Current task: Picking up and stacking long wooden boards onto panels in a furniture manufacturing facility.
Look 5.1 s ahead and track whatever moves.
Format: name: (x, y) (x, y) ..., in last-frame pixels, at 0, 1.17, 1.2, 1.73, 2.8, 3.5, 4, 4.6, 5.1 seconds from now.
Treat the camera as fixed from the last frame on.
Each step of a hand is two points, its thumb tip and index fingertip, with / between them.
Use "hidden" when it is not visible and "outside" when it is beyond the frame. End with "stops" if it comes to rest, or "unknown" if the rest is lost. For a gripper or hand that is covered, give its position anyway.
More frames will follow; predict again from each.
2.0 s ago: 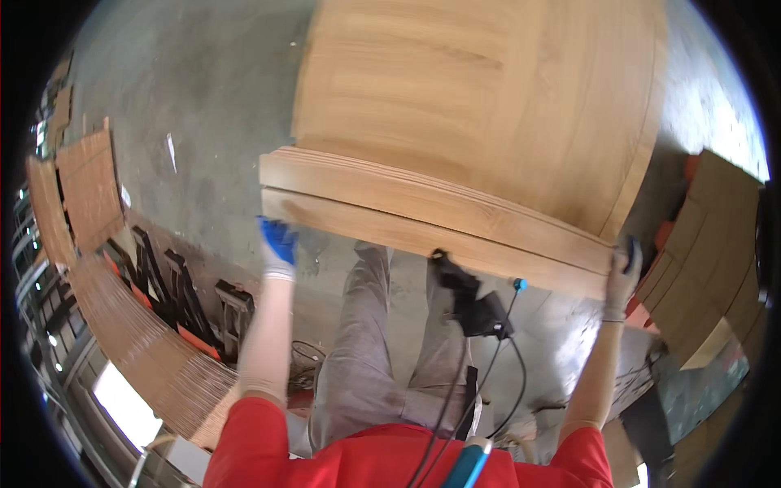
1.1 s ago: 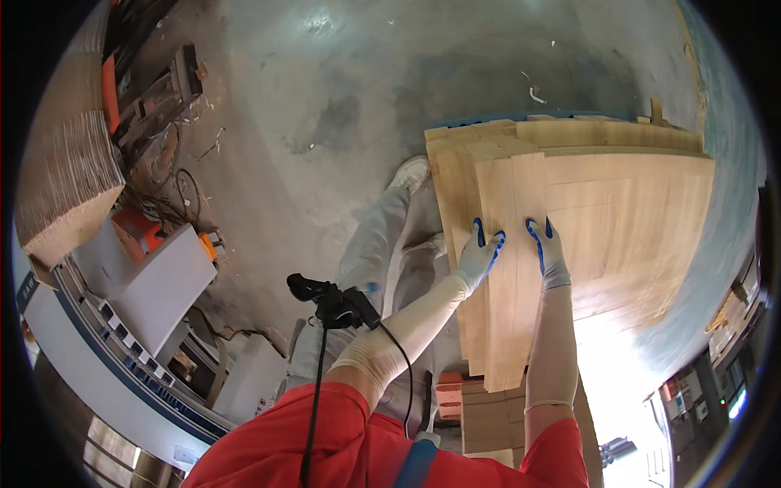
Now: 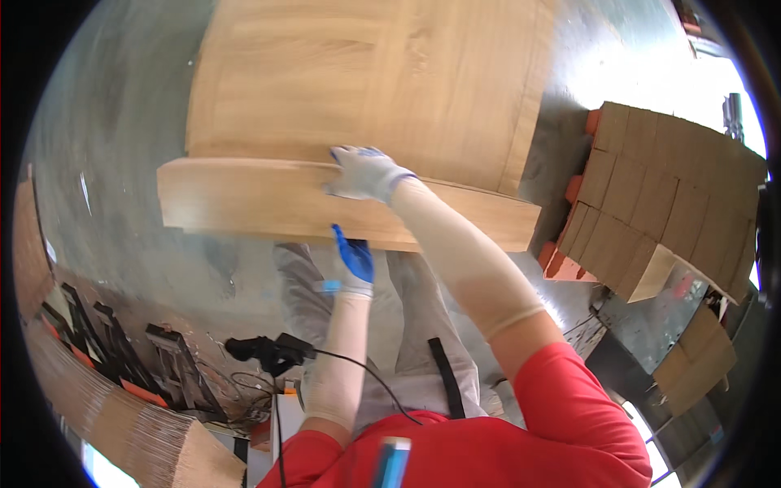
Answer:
bundle of long narrow wooden boards: (348, 205) (358, 215) (359, 212) (301, 170) stops
left hand: (334, 229)/(343, 214) (407, 233)/(416, 218) (408, 232)/(417, 218) (296, 291)/(308, 291) (456, 412)/(456, 403) (464, 432)/(458, 424) (485, 397)/(481, 401) (412, 453)/(413, 451) outside
right hand: (330, 188)/(341, 152) (432, 207)/(438, 180) (433, 207)/(439, 180) (516, 288)/(520, 279) (362, 273)/(373, 263) (344, 446)/(341, 438) (355, 432)/(354, 431) (319, 460)/(315, 452) (376, 410)/(379, 406)

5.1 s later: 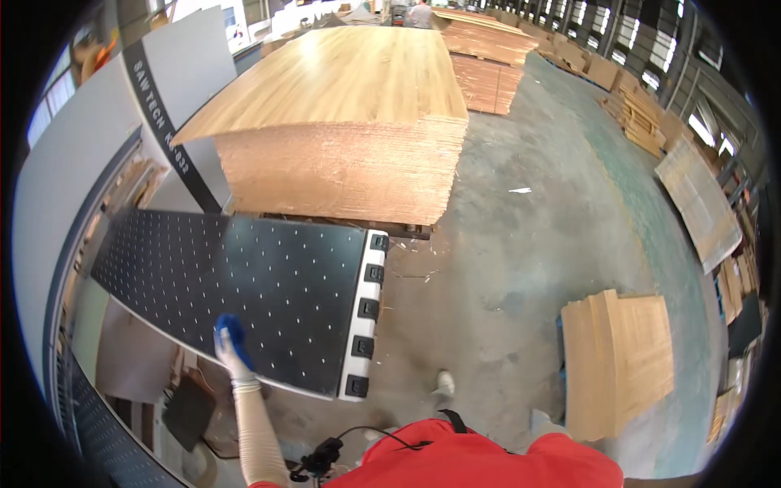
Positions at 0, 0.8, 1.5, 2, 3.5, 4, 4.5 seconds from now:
large wood-grain panel: (323, 77) (323, 77) (370, 50) (401, 76) outside outside (364, 387)
left hand: (223, 328)/(224, 316) (372, 132)/(382, 151) (387, 128)/(392, 129) (428, 176)/(424, 165) outside unknown
right hand: (527, 417)/(524, 420) (455, 175)/(453, 186) (397, 122)/(392, 133) (434, 157)/(423, 165) outside unknown

